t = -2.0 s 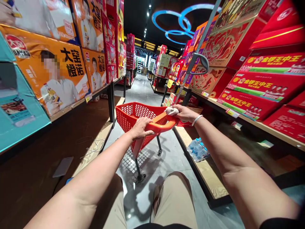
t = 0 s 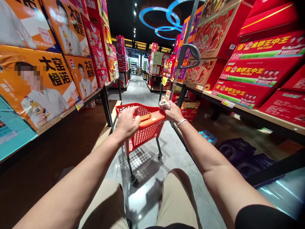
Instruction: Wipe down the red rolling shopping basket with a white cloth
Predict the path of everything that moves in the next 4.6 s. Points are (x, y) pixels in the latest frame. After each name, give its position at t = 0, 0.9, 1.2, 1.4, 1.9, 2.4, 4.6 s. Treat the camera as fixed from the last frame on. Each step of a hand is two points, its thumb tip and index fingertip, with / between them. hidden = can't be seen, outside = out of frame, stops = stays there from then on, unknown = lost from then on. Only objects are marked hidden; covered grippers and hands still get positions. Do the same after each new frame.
red rolling shopping basket: (141, 126) (139, 125) (139, 126) (139, 126) (133, 124) (124, 126) (139, 128)
white cloth: (164, 104) (156, 117) (153, 122) (152, 118) (152, 111) hidden (145, 118)
left hand: (139, 118)/(139, 109) (141, 122)/(136, 113) (138, 123)/(133, 112) (132, 124)/(129, 113) (150, 126)/(147, 111) (144, 128)/(136, 106) (108, 119)/(107, 116)

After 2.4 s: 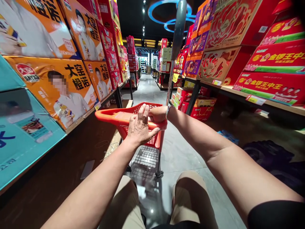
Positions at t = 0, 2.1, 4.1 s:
red rolling shopping basket: (138, 126) (152, 128) (154, 141)
white cloth: hidden (157, 118) (140, 110)
left hand: (158, 128)/(149, 106) (123, 120)/(122, 117) (134, 118)/(124, 103)
right hand: (146, 118)/(146, 118) (160, 114)/(161, 120) (144, 112)/(139, 109)

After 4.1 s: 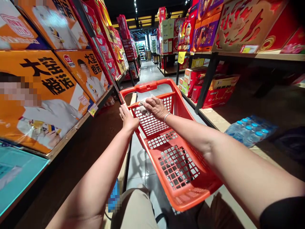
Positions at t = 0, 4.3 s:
white cloth: (144, 106) (179, 124)
left hand: (138, 117)/(122, 101) (141, 120)/(131, 111)
right hand: (149, 108)/(142, 105) (177, 142)/(174, 143)

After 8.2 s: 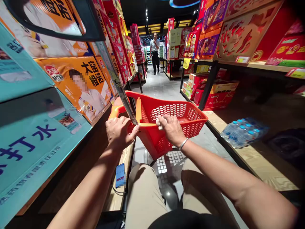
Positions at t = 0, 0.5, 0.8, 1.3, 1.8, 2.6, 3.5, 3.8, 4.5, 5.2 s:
red rolling shopping basket: (160, 125) (147, 125) (143, 125) (153, 125) (159, 124) (161, 123) (161, 123) (161, 122) (162, 122) (158, 122)
white cloth: (160, 122) (167, 126) (165, 124) (155, 114) (151, 125) (153, 123) (154, 145) (151, 134) (166, 120) (183, 116)
left hand: (139, 125)/(131, 124) (146, 133)/(140, 127) (144, 134)/(138, 126) (141, 134)/(135, 128) (141, 136)/(134, 130) (140, 135)/(134, 126) (138, 132)/(138, 123) (139, 132)/(139, 122) (152, 131)/(148, 112) (157, 130)/(153, 119)
right hand: (165, 128)/(158, 118) (168, 129)/(165, 117) (161, 130)/(164, 122) (151, 120)/(151, 107) (153, 130)/(147, 123) (154, 129)/(148, 121) (153, 149)/(149, 151) (153, 140)/(148, 141) (165, 128)/(160, 124) (181, 118)/(179, 114)

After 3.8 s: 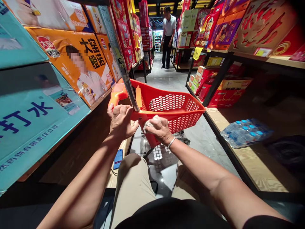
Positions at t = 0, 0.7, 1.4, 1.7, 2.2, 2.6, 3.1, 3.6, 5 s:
red rolling shopping basket: (160, 113) (160, 113) (158, 113) (159, 111) (156, 108) (157, 109) (157, 110) (156, 109) (157, 102)
white cloth: (150, 124) (166, 111) (184, 109) (157, 119) (167, 112) (167, 125) (173, 129) (175, 105) (181, 123)
left hand: (137, 121)/(138, 111) (149, 121)/(148, 101) (156, 121)/(153, 110) (151, 116)/(151, 108) (148, 116)/(148, 106) (147, 116)/(147, 106) (148, 116)/(148, 106) (149, 116)/(148, 107) (166, 114)/(169, 104)
right hand: (151, 131)/(145, 131) (163, 120)/(159, 115) (182, 112)/(181, 107) (157, 125)/(151, 121) (167, 117)/(163, 114) (170, 126)/(166, 124) (175, 129)/(171, 127) (173, 108)/(174, 103) (183, 124)/(178, 124)

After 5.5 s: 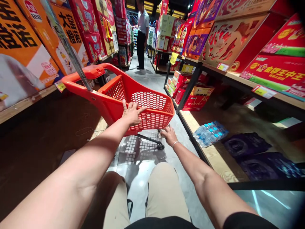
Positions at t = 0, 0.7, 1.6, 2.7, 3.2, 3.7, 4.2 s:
red rolling shopping basket: (129, 107) (127, 103) (126, 108) (128, 106) (128, 106) (129, 109) (142, 107)
white cloth: (162, 133) (157, 112) (165, 114) (167, 132) (165, 113) (168, 113) hidden
left hand: (142, 118)/(146, 108) (135, 115)/(139, 106) (154, 125)/(156, 117) (151, 125)/(156, 117) (151, 126)/(155, 119) (151, 130)/(154, 125) (153, 122)/(154, 121)
right hand: (165, 133)/(160, 132) (159, 116)/(154, 110) (166, 117)/(163, 113) (169, 132)/(165, 130) (164, 118)/(161, 113) (167, 115)/(167, 113) unknown

